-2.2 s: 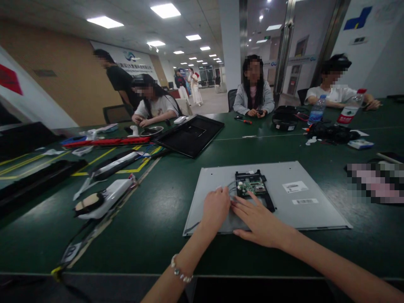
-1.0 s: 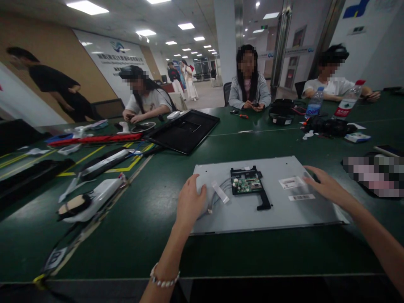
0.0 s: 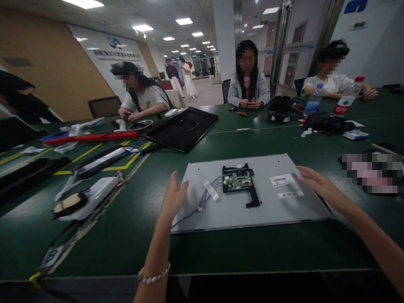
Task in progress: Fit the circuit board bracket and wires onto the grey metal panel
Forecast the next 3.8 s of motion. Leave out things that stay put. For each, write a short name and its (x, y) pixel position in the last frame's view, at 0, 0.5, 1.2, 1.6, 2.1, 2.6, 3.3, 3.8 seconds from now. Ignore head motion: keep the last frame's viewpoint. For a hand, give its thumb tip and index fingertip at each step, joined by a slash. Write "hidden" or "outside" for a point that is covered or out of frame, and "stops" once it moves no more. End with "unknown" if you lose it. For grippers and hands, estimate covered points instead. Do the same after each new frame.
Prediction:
grey metal panel: (247, 191) (222, 191) (187, 190) (183, 189) stops
black circuit board bracket with wires: (238, 181) (238, 181) (184, 181) (179, 180) (173, 172) stops
short grey tape strip: (238, 167) (238, 167) (238, 167) (238, 167) (238, 167) (238, 167) (199, 154) (178, 147)
left hand: (186, 181)/(179, 170) (178, 177)/(164, 167) (182, 181)/(176, 172) (186, 187)/(174, 177) (184, 178)/(172, 171) (178, 166)/(171, 166) (177, 157)/(175, 156) (176, 154)/(178, 154)
right hand: (300, 179)/(296, 169) (267, 203)/(261, 184) (220, 202)/(220, 184) (214, 201)/(215, 184) stops

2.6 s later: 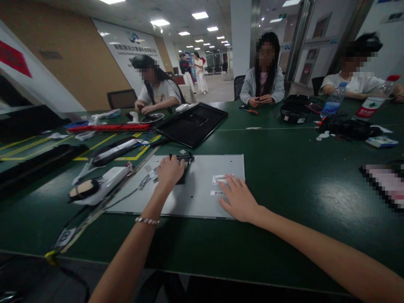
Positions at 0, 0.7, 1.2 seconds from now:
left hand: (184, 161)/(178, 160) (184, 151)/(182, 150) (183, 149)/(185, 149)

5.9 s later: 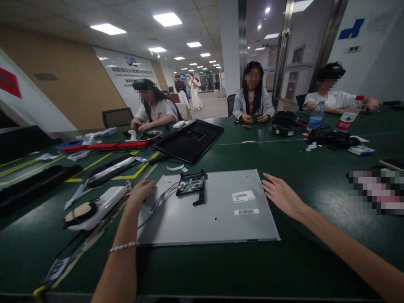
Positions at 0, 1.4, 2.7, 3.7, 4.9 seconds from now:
grey metal panel: (207, 205) (239, 206) (261, 208) stops
black circuit board bracket with wires: (191, 185) (191, 185) (245, 187) (256, 197) (256, 198)
left hand: (155, 182)/(154, 184) (184, 179)/(180, 177) (239, 200)/(239, 172) (248, 213)/(248, 179) (192, 178)/(190, 170)
right hand: (273, 177)/(264, 174) (304, 170)/(296, 168) (290, 191)/(288, 180) (293, 194)/(290, 181) (263, 194)/(259, 176)

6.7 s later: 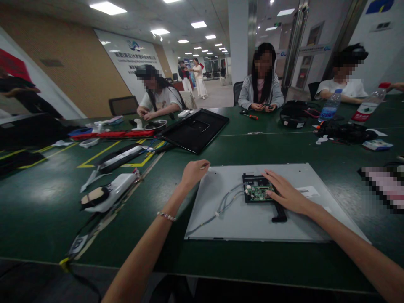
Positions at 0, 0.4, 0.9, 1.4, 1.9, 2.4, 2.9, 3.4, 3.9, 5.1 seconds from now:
long grey tape strip: (211, 170) (222, 178) (220, 181) (221, 178) (221, 174) (221, 174) (221, 174) (223, 176) (227, 184) (234, 196)
short grey tape strip: hidden hidden hidden (225, 177) (262, 169) (261, 173) (261, 172) (262, 172) hidden (262, 173)
left hand: (208, 166)/(211, 165) (226, 180)/(228, 173) (223, 183)/(228, 168) (218, 180)/(225, 169) (240, 193)/(244, 173) (250, 203)/(260, 189) (228, 170)/(231, 163) (216, 173)/(219, 169) (223, 178)/(222, 179) (228, 193)/(230, 191)
right hand: (268, 192)/(262, 174) (261, 189)/(254, 172) (228, 188)/(224, 181) (227, 185)/(228, 189) (264, 169)/(261, 170) (264, 175)/(262, 177) (267, 175)/(262, 173) (268, 173)/(263, 172) (257, 184)/(247, 175) (235, 229)/(232, 211)

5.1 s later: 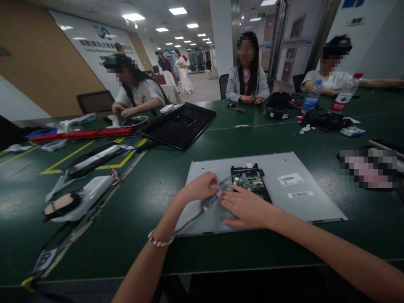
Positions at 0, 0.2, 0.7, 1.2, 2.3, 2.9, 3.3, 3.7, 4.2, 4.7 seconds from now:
grey metal panel: (251, 192) (251, 192) (251, 192) (251, 192) (189, 187) (182, 186) stops
black circuit board bracket with wires: (248, 181) (248, 181) (248, 181) (248, 181) (248, 181) (180, 180) (171, 171) stops
long grey tape strip: (218, 191) (218, 193) (220, 197) (142, 190) (142, 190) (142, 190) (142, 190) (142, 190) (141, 177) hidden
short grey tape strip: (249, 166) (249, 166) (249, 166) (249, 166) (249, 166) (249, 166) (249, 166) (249, 166) (249, 166) (177, 154)
left hand: (216, 189)/(218, 187) (218, 194)/(217, 187) (222, 198)/(218, 182) (190, 211)/(181, 197) (179, 218)/(161, 207) (196, 193)/(189, 176) (189, 175)/(181, 165) (174, 174)/(170, 164) (140, 180)/(140, 179) (169, 156)/(170, 156)
right hand: (223, 224)/(220, 206) (224, 241)/(219, 208) (306, 189)/(297, 174) (309, 198)/(302, 181) (229, 201)/(223, 184) (221, 199)/(216, 185) stops

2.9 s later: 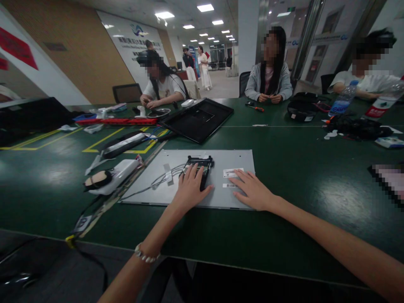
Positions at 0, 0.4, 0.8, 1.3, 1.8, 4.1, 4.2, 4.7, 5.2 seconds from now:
grey metal panel: (199, 177) (199, 177) (199, 177) (199, 177) (199, 177) hidden (210, 181) (222, 180) (229, 181)
black circuit board bracket with wires: (197, 170) (189, 160) (190, 158) stops
long grey tape strip: (169, 174) (169, 174) (169, 174) (165, 162) hidden (187, 144) stops
short grey tape strip: (203, 157) (203, 157) (203, 157) (203, 157) (195, 145) stops
left hand: (210, 185)/(204, 168) (204, 166)/(197, 156) (191, 164)/(187, 154) (160, 166)/(160, 165) (187, 146)/(187, 147) unknown
right hand: (233, 194)/(230, 179) (234, 194)/(229, 179) (233, 194)/(229, 178) (233, 193)/(229, 178) (233, 193)/(228, 178) (257, 181)/(255, 165) (265, 171)/(261, 160) (292, 161)/(281, 158) (305, 158)/(294, 157)

